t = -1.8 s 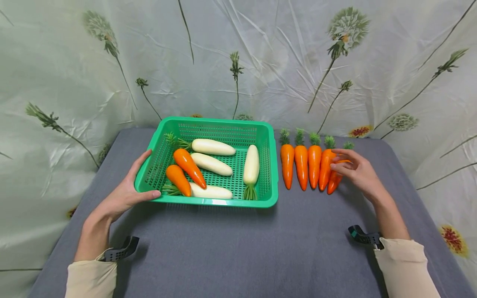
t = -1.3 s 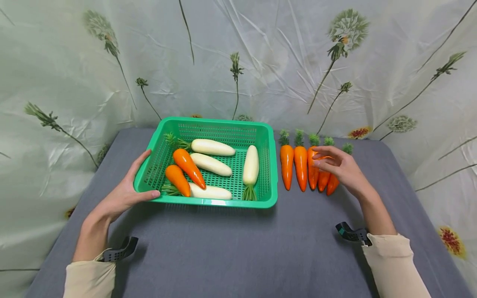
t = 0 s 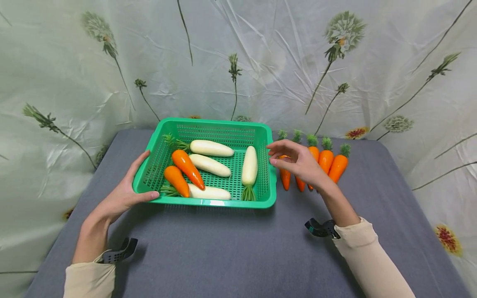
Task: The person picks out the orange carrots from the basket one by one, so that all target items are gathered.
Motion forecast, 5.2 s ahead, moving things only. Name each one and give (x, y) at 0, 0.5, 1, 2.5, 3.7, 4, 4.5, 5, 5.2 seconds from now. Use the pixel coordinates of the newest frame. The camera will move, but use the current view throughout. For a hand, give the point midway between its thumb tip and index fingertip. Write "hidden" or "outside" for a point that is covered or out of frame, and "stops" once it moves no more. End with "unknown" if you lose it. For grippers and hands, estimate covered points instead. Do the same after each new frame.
orange toy carrot: (187, 168) (187, 168) (187, 168) (187, 168) (189, 166) (195, 161) (203, 161) (207, 165) (211, 164)
right hand: (268, 155) (251, 158) (233, 163) (198, 172) (197, 169) (199, 167) (204, 161) (209, 166) (212, 163)

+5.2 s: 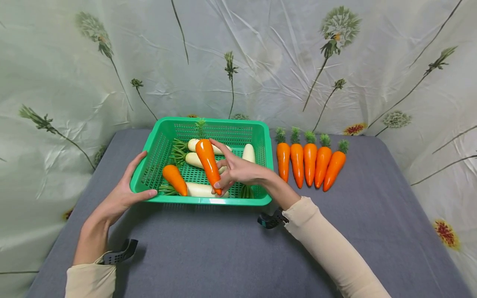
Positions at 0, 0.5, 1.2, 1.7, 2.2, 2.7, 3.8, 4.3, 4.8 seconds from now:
orange toy carrot: (208, 162) (217, 160) (227, 152) (241, 143) (258, 136) (271, 135) (298, 141) (311, 146) (322, 151)
right hand: (209, 161) (216, 158) (224, 148) (240, 138) (258, 132) (273, 130) (299, 135) (313, 140) (325, 146)

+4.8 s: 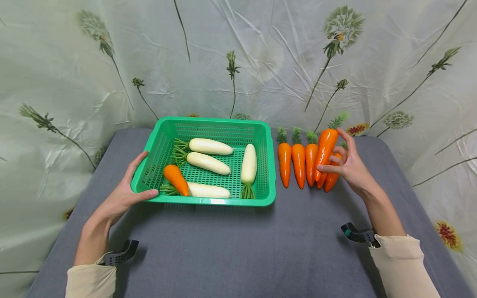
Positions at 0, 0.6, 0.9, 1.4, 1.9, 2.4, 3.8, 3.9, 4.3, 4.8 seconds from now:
orange toy carrot: (324, 151) (334, 159) (339, 162) (345, 167) (349, 169) (350, 171) (350, 175) stops
right hand: (327, 147) (338, 155) (344, 159) (349, 165) (353, 167) (355, 169) (353, 164) (351, 163) (343, 159) (327, 153)

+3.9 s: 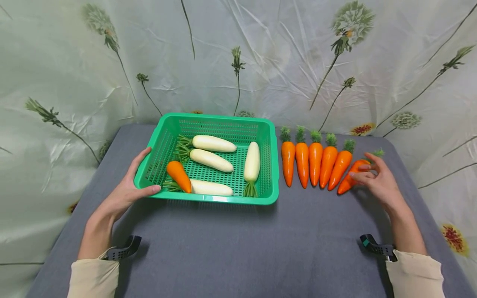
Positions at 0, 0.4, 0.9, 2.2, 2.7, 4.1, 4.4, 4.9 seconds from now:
right hand: (356, 163) (348, 159) (332, 152) (293, 150) (279, 151) (235, 157) (228, 158) (211, 162)

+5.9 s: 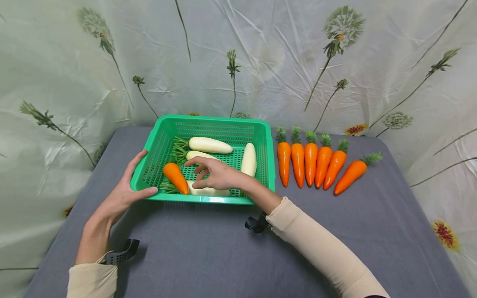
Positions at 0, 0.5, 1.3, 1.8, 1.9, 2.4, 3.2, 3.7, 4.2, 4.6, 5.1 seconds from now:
orange toy carrot: (176, 176) (176, 176) (175, 175) (186, 164) (188, 163) (208, 151) (237, 142) (264, 136) (290, 136) (305, 139) (325, 144)
right hand: (185, 177) (179, 181) (177, 187) (186, 175) (188, 173) (203, 159) (231, 152) (257, 147) (282, 145) (298, 144) (318, 149)

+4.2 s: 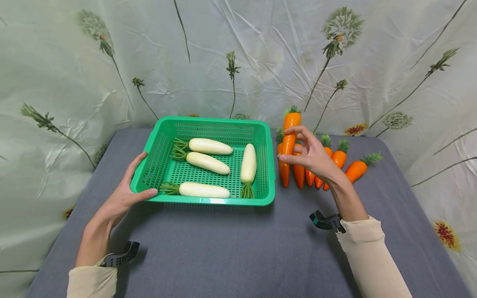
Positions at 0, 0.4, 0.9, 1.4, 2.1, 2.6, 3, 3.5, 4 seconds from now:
orange toy carrot: (290, 137) (304, 139) (324, 145) (341, 153) (368, 165) (367, 179) (361, 177) stops
right hand: (281, 146) (298, 145) (317, 150) (336, 157) (361, 169) (362, 178) (357, 177) (356, 178) (360, 175)

